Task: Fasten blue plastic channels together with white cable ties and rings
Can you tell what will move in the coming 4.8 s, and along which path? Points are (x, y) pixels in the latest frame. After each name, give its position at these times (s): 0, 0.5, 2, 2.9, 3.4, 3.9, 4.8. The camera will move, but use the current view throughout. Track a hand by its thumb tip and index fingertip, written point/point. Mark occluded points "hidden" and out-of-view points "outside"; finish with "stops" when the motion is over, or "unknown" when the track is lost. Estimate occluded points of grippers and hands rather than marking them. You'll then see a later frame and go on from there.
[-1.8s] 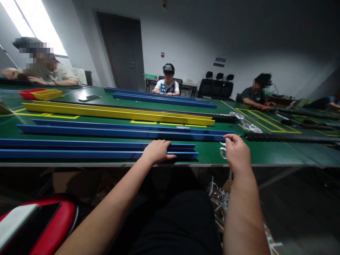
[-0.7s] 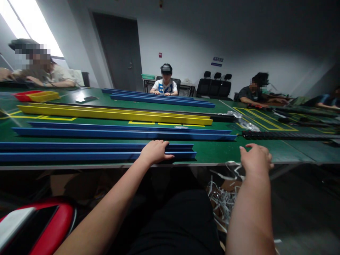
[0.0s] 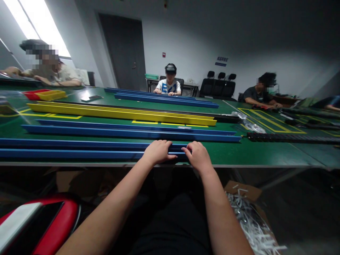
right hand: (183, 148)/(187, 151) (176, 154)/(182, 155) (177, 152)/(181, 156) stops

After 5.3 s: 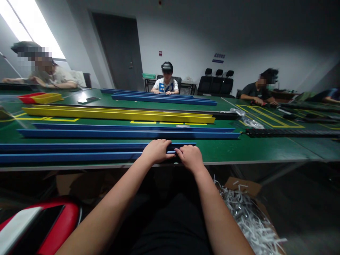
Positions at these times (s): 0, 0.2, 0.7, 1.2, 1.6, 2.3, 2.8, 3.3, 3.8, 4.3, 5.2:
long blue plastic channel: (94, 152) (95, 152) (95, 152) (94, 153) (96, 153) (127, 152) (135, 150) (156, 150) (189, 152) (213, 152) (246, 150)
left hand: (175, 155)/(172, 144) (174, 155)/(172, 147) (169, 157)/(163, 154) (164, 157)/(156, 155) (146, 156)/(144, 142) (179, 155)/(172, 149) (172, 156)/(166, 141) (172, 154)/(163, 146) (170, 155)/(162, 144) (181, 155)/(173, 146) (182, 152)/(171, 147)
right hand: (177, 149)/(181, 154) (177, 149)/(181, 154) (177, 150)/(181, 154) (177, 149)/(181, 154) (176, 149)/(181, 151) (180, 144)/(181, 147) (189, 143)/(189, 148) (202, 142)/(202, 145) (202, 142)/(202, 146) (197, 140)/(197, 147) (191, 143)/(191, 145)

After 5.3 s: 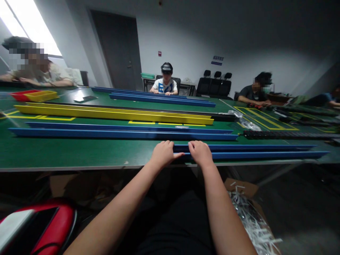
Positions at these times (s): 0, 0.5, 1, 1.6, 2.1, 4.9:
flat white strip: (181, 127) (182, 127) (181, 125) (180, 145) (180, 146) (184, 145)
left hand: (183, 154)/(174, 147) (179, 156)/(175, 144) (178, 156)/(175, 144) (171, 145)/(171, 145) (170, 147)/(169, 148) (183, 150)/(184, 148)
right hand: (189, 144)/(189, 147) (186, 130)/(186, 127) (186, 126)/(185, 126) (191, 146)/(187, 144) (191, 146)/(192, 145) (187, 149)/(187, 145)

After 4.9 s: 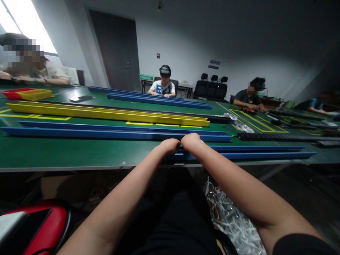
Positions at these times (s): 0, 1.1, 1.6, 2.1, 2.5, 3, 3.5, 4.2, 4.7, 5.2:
long blue plastic channel: (242, 153) (230, 154) (229, 154) (227, 153) (215, 154) (211, 154) (209, 154) (205, 154) (188, 154) (187, 154)
flat white strip: (181, 145) (182, 151) (181, 151) (183, 150) (174, 150) (202, 147) (202, 148) (202, 150) (174, 151) (199, 147)
left hand: (179, 151)/(180, 149) (159, 151)/(160, 149) (162, 151)/(162, 149) (176, 151)/(175, 149) (156, 150)/(156, 149) (156, 150)/(156, 148) (171, 151)/(171, 148) (175, 151)/(174, 149) (154, 151)/(153, 149) (154, 151)/(155, 148)
right hand: (184, 150)/(184, 146) (188, 153)/(184, 153) (186, 154)/(185, 153) (187, 152)/(184, 152) (181, 150)/(182, 144) (186, 150)/(184, 148) unknown

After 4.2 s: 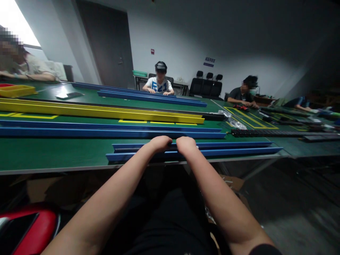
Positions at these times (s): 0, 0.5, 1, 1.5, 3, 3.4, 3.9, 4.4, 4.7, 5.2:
long blue plastic channel: (199, 151) (182, 152) stops
flat white strip: (197, 147) (168, 149) (193, 145) stops
left hand: (170, 149)/(169, 147) (148, 149)/(148, 148) (149, 149)/(150, 146) (160, 150)/(161, 147) (162, 149)/(163, 146) stops

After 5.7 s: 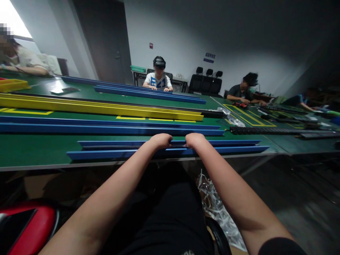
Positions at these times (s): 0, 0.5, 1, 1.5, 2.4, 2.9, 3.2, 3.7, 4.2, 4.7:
long blue plastic channel: (174, 149) (161, 149) (158, 148) (157, 149) (142, 149) (145, 150) (143, 150) (139, 151) (144, 150) (142, 151)
flat white strip: (184, 146) (174, 145) (184, 144) (194, 144) (173, 145) (199, 144) stops
left hand: (172, 146)/(170, 144) (158, 146)/(157, 145) (152, 146)/(153, 142) (161, 146)/(160, 143) (158, 147)/(157, 145) (160, 147)/(157, 144) (166, 147)/(164, 144) (177, 148)/(175, 144) stops
right hand: (185, 147)/(187, 143) (179, 146)/(179, 144) (180, 143)/(179, 142) (176, 144)/(177, 143) (179, 146)/(181, 142) (184, 143)/(182, 143) stops

